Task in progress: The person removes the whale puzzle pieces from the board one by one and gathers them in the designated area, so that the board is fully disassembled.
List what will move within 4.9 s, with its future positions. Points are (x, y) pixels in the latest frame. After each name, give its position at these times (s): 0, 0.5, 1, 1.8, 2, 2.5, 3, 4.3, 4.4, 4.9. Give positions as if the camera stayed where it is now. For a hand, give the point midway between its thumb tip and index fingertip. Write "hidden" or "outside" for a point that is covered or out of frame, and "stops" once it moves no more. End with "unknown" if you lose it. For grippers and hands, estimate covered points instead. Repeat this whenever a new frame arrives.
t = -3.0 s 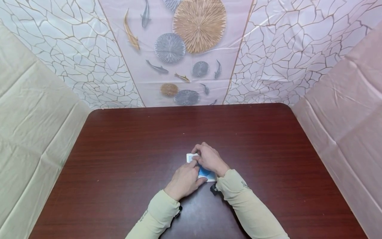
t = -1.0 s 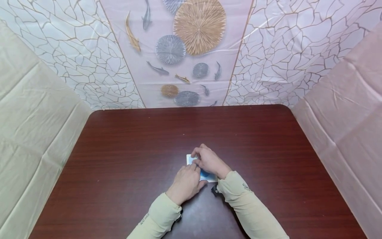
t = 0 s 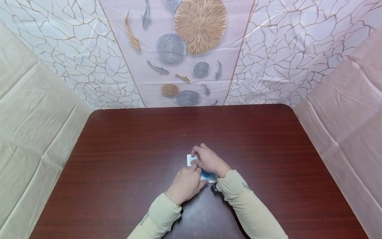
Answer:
pale blue corner puzzle piece: (192, 159) (192, 159) (192, 159) (192, 158) (192, 158) (193, 159) (195, 161) (231, 155) stops
right hand: (196, 159) (196, 159) (196, 158) (196, 158) (196, 159) (198, 158) (199, 160) (233, 151) stops

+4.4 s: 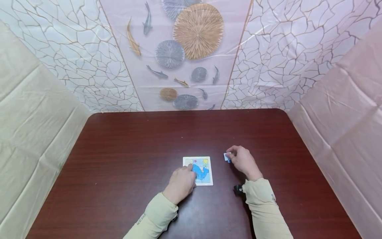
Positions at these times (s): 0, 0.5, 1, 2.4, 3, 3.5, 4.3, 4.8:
right hand: (230, 153) (230, 152) (230, 153) (202, 158) (197, 161) stops

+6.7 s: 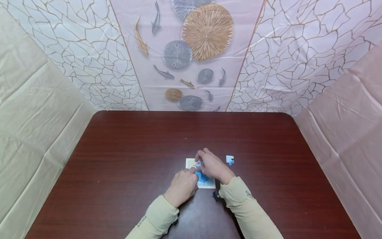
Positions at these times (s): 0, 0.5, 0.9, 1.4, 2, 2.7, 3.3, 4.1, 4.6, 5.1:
puzzle piece with pink spot: (199, 164) (199, 163) (200, 164) (200, 164) (199, 165) (199, 163) (217, 158) (238, 159) (246, 161) (246, 162)
right hand: (201, 164) (200, 164) (200, 164) (200, 165) (200, 165) (199, 162) (217, 158) (238, 159) (246, 159) (246, 161)

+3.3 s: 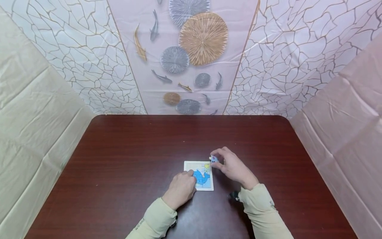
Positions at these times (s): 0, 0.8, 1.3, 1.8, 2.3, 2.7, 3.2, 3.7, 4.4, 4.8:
puzzle piece with pink spot: (214, 159) (235, 160) (243, 162) stops
right hand: (214, 159) (235, 160) (243, 161) (243, 162) (243, 163) (243, 163) (243, 162) (242, 161) (239, 158) (221, 158)

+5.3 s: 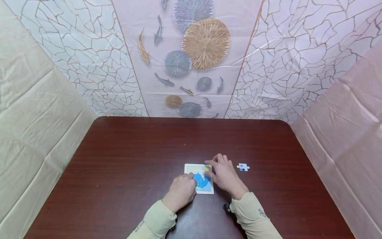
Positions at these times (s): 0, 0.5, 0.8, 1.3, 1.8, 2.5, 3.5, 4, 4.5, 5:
puzzle piece with yellow sun: (207, 169) (207, 169) hidden hidden hidden hidden (204, 167) (204, 168) (228, 160) (262, 159)
right hand: (208, 167) (205, 170) (202, 167) (204, 171) (205, 172) (205, 170) (205, 170) (205, 170) (227, 161) (262, 157)

